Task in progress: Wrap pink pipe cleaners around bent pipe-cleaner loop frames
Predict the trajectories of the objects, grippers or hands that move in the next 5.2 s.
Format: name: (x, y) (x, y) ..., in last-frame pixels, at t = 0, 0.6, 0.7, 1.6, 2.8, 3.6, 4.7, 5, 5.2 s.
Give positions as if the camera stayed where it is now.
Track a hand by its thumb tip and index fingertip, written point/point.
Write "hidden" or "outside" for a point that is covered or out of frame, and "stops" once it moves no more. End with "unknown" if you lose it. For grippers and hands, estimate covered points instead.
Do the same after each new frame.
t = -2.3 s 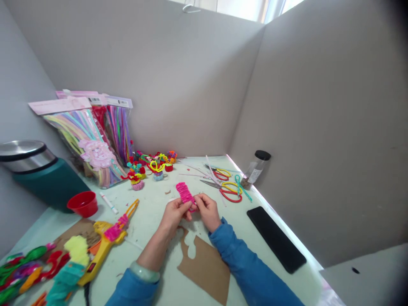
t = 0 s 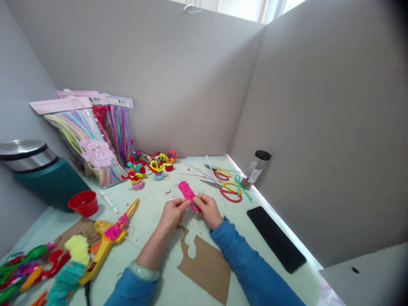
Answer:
right hand: (194, 198)/(193, 203) (192, 200)/(193, 206) (192, 200)/(193, 205) (193, 199)/(195, 202) (192, 201)/(191, 204) (193, 199)/(188, 195) (194, 198)/(194, 205) stops

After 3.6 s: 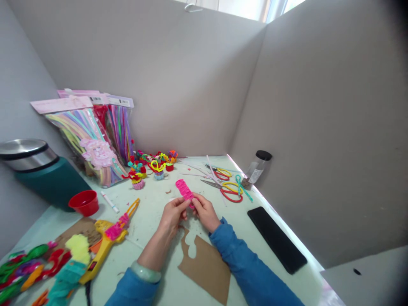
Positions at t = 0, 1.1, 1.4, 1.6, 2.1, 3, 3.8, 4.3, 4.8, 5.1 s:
right hand: (193, 199)/(188, 195) (194, 198)/(194, 205) (193, 199)/(193, 204) (193, 199)/(194, 204) (194, 198)/(194, 200) (191, 201)/(189, 199) (191, 202)/(191, 202) stops

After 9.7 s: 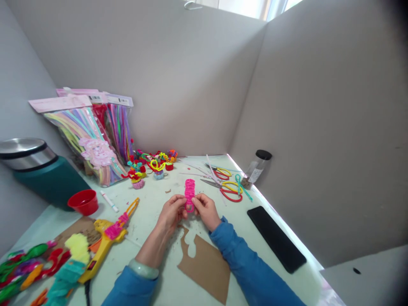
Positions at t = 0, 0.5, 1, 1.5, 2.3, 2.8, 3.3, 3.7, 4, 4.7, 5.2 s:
left hand: (188, 199)/(185, 199) (187, 197)/(186, 196) (186, 197)/(186, 198) (189, 196)/(189, 200) (191, 198)/(188, 204) (193, 201)/(190, 206) stops

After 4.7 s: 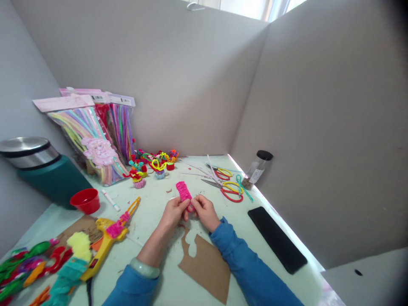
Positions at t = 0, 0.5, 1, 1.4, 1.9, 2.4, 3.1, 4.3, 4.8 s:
pink woven pipe-cleaner loop frame: (184, 193) (190, 193) (188, 201) (186, 206) (184, 197) stops
orange pipe-cleaner frame with pink wrapping: (122, 223) (122, 223) (129, 214) (133, 213) (190, 201) (191, 203) (192, 203) (191, 206) (197, 213)
left hand: (191, 199)/(191, 208) (191, 198)/(190, 207) (131, 217)/(124, 216) (130, 217)/(129, 216) (187, 202)/(187, 204) (187, 202)/(185, 203) unknown
right hand: (193, 200)/(193, 206) (192, 202)/(192, 208) (191, 203)/(193, 210) (189, 207)/(190, 214) (194, 202)/(192, 205) (195, 201)/(196, 206) (200, 201)/(199, 202) (210, 192)/(209, 193) (208, 194)/(206, 195)

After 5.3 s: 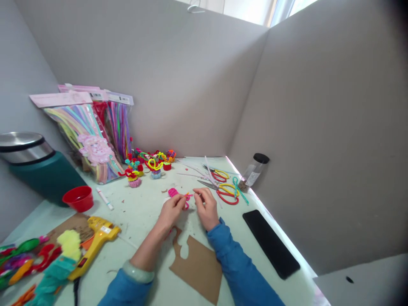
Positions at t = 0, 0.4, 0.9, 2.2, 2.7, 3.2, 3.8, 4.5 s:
orange pipe-cleaner frame with pink wrapping: (189, 197) (191, 209) (191, 206) hidden (183, 196) (191, 201) (183, 202) (190, 217)
crimped pink pipe cleaner: hidden hidden hidden (211, 207) (165, 236) (167, 245) (214, 253) hidden
left hand: (187, 199)/(187, 206) (193, 208)/(192, 215) (189, 210)/(182, 217) unknown
right hand: (197, 196)/(192, 193) (193, 196)/(193, 202) (209, 187)/(208, 194) (241, 183)/(240, 190) (186, 206)/(186, 204) (187, 208)/(190, 214) (212, 194)/(214, 200) (206, 193)/(206, 192)

